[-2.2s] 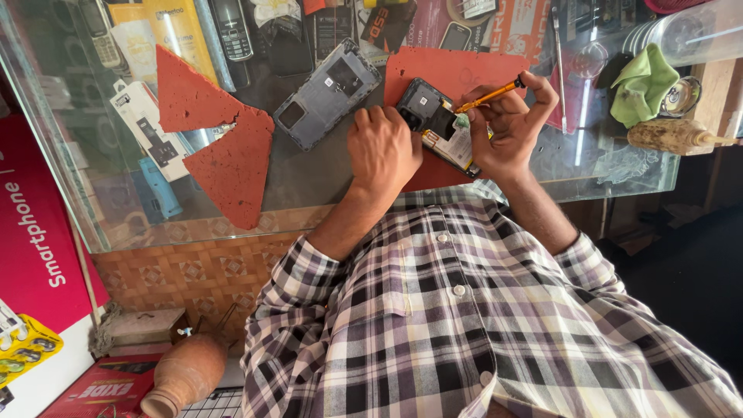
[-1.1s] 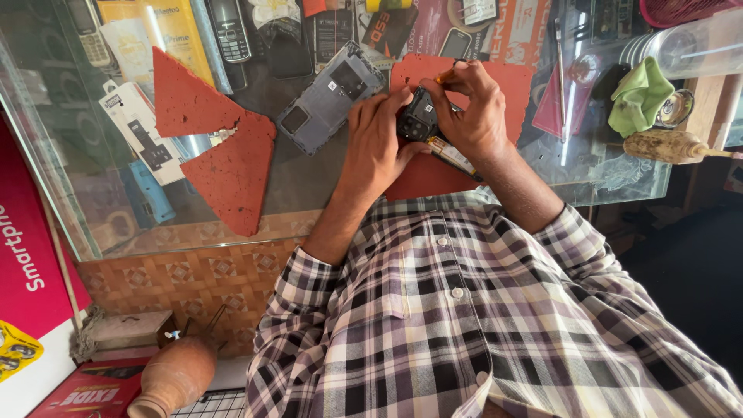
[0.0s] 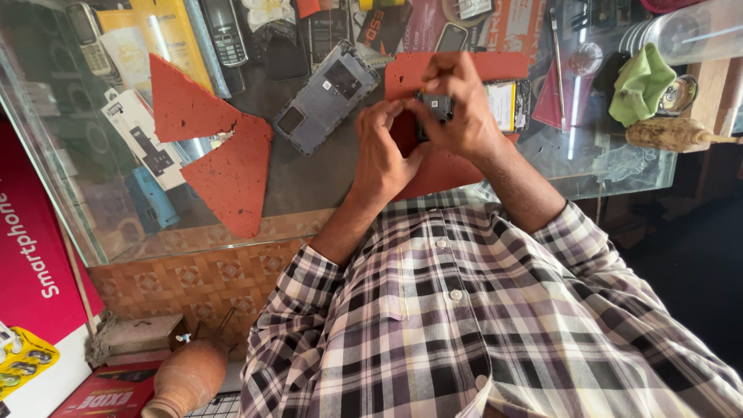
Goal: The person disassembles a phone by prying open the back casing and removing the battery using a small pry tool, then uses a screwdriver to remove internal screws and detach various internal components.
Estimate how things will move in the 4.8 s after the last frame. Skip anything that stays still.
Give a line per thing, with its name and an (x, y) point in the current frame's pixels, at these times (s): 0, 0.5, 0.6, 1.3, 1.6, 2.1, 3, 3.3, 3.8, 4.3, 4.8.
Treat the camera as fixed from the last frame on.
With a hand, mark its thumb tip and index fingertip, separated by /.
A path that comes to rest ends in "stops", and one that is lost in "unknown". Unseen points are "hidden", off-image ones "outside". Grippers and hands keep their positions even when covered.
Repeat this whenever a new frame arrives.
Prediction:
orange precision screwdriver: (431, 84) (434, 80) (430, 86) (433, 84) (437, 79) (434, 82) (451, 77) (479, 73) (492, 112) (475, 130) (464, 134)
left hand: (434, 144)/(400, 102) (443, 146)/(396, 95) (441, 145)/(396, 95) (443, 146)/(398, 97) (442, 145)/(399, 95) (441, 145)/(399, 96) (434, 131)/(410, 92) (435, 111)/(430, 102) (368, 111)/(366, 113) (333, 107)/(339, 85) (435, 148)/(417, 108)
right hand: (423, 95)/(435, 85) (426, 83)/(439, 69) (428, 93)/(435, 83) (431, 89)/(442, 78) (428, 85)/(444, 69) (427, 95)/(442, 69) (446, 87)/(468, 52) (463, 87)/(509, 44) (476, 117)/(521, 90) (461, 141)/(498, 125) (455, 140)/(487, 133)

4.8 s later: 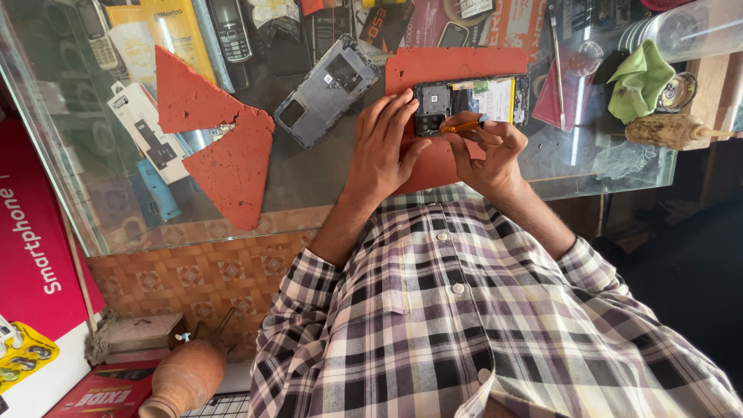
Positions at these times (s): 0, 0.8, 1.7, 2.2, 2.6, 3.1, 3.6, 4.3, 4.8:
opened black smartphone: (470, 106) (471, 104) (479, 105) (468, 121) (469, 120) (480, 162) (476, 129) (450, 109) (443, 106)
orange precision screwdriver: (461, 128) (446, 129) (547, 99) (534, 92) (535, 98) (545, 157) (537, 152) (505, 131) (532, 107)
left hand: (432, 143)/(414, 102) (428, 138)/(415, 108) (431, 133)/(428, 111) (456, 171)/(426, 104) (432, 156)/(409, 95) (419, 116)/(416, 111) (381, 98)/(375, 95) (332, 97)/(334, 81) (461, 141)/(466, 106)
right hand: (452, 135)/(483, 126) (437, 137)/(456, 122) (514, 117)/(532, 85) (514, 96)/(519, 95) (511, 113)/(524, 95) (544, 159)/(537, 145) (544, 135)/(534, 126) (521, 145)/(510, 125) (523, 115)/(571, 93)

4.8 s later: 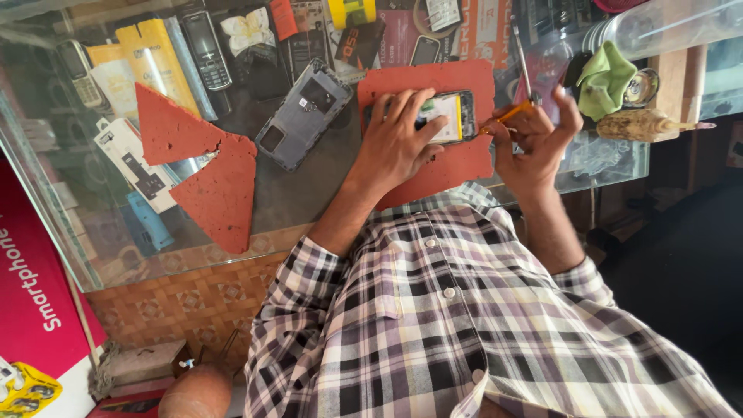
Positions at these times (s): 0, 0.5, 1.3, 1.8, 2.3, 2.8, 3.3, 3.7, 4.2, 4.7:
orange precision screwdriver: (507, 115) (493, 128) (471, 133) (479, 129) (476, 131) (472, 137) (481, 125) (502, 118) (493, 125) (475, 134)
left hand: (443, 151)/(445, 118) (438, 147)/(440, 117) (439, 146)/(438, 119) (438, 147)/(439, 121) (438, 147)/(441, 120) (439, 146)/(442, 119) (451, 147)/(445, 124) (459, 144)/(456, 139) (348, 95)/(344, 83) (316, 115)/(321, 90)
right hand: (500, 122)/(542, 100) (483, 136)/(517, 131) (465, 138)/(480, 121) (469, 141)/(488, 119) (468, 140)/(490, 123) (468, 140)/(486, 120) (465, 137)/(496, 110) (488, 129)/(532, 96) (482, 136)/(513, 114) (474, 140)/(491, 129)

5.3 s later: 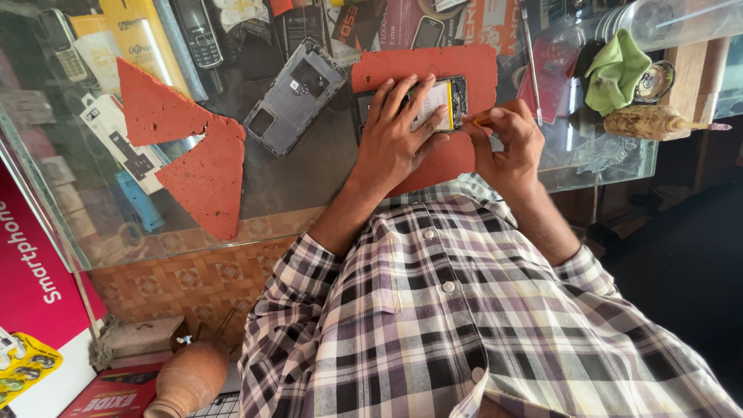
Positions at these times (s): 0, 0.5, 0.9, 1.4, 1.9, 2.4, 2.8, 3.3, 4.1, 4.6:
orange precision screwdriver: (481, 121) (470, 131) (470, 127) (486, 116) (480, 124) (478, 122) (487, 115) (529, 104) (540, 103) (511, 111)
left hand: (448, 140)/(446, 110) (447, 137)/(444, 109) (444, 138)/(444, 111) (448, 137)/(445, 109) (448, 138)/(443, 109) (446, 138)/(441, 111) (447, 141)/(441, 113) (449, 139)/(446, 135) (443, 136)/(445, 129) (460, 142)/(449, 101)
right hand: (472, 124)/(488, 110) (475, 130)/(483, 122) (476, 132)/(483, 124) (470, 126)/(494, 106) (473, 128)/(496, 109) (469, 130)/(490, 110) (472, 125)/(499, 103) (513, 111)/(558, 88) (523, 110)/(573, 88) (497, 121)/(548, 98)

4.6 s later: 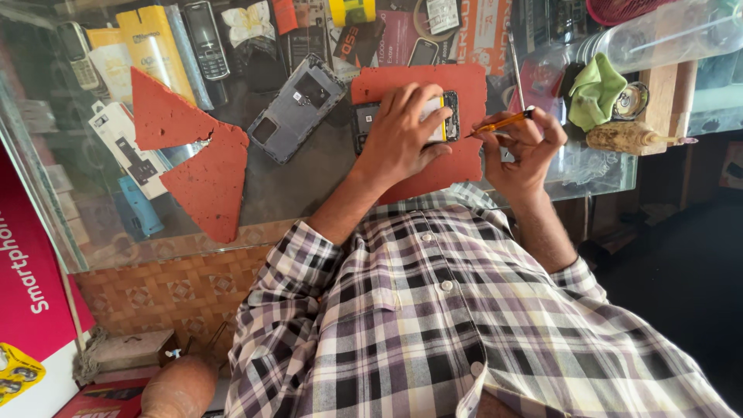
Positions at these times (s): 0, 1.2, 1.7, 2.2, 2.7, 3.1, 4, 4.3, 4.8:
orange precision screwdriver: (500, 123) (462, 141) (478, 134) (452, 185) (451, 172) (448, 176) (441, 183) (445, 173) (510, 132)
left hand: (453, 152)/(443, 113) (452, 147)/(446, 113) (452, 147)/(446, 113) (445, 145)/(445, 112) (450, 141)/(448, 139) (455, 139)/(452, 132) (452, 128)/(444, 124) (439, 119)/(433, 112) (326, 89)/(317, 78)
right hand: (487, 133)/(534, 111) (466, 144)/(479, 136) (467, 141)/(490, 130) (458, 164)/(451, 153) (473, 185)/(455, 172) (465, 182)/(467, 175) (461, 178)/(460, 167) (461, 177)/(449, 163) (493, 136)/(502, 121)

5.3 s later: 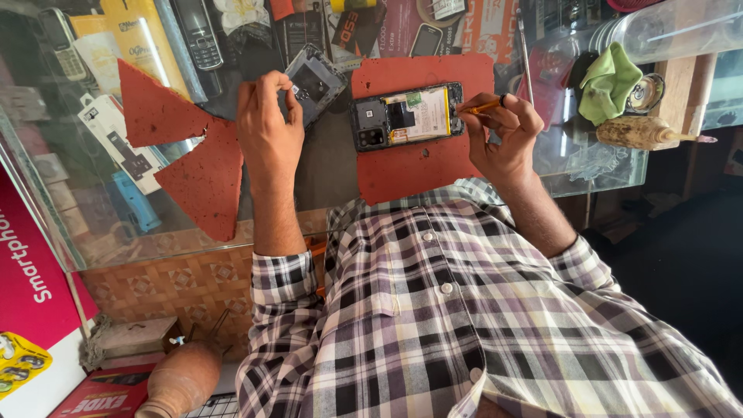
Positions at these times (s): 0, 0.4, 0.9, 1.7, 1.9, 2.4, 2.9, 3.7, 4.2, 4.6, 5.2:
orange precision screwdriver: (481, 107) (452, 113) (463, 108) (471, 102) (468, 104) (481, 96) (497, 92) (480, 106) (473, 109) stops
left hand: (286, 92)/(284, 82) (290, 94)/(288, 81) (401, 122)/(390, 102) (450, 137)/(441, 110) (449, 136)/(439, 110) (449, 138)/(439, 112) (451, 120)/(446, 117) (347, 88)/(338, 85) (318, 95)/(309, 78) (454, 139)/(442, 101) (456, 137)/(449, 105)
right hand: (468, 114)/(503, 98) (452, 120)/(464, 111) (451, 116)/(465, 101) (460, 116)/(487, 89) (460, 116)/(489, 86) (466, 109)/(497, 80) (487, 106)/(526, 69) (474, 116)/(498, 92) (468, 117)/(481, 102) (470, 113)/(486, 93) (468, 105)/(483, 92)

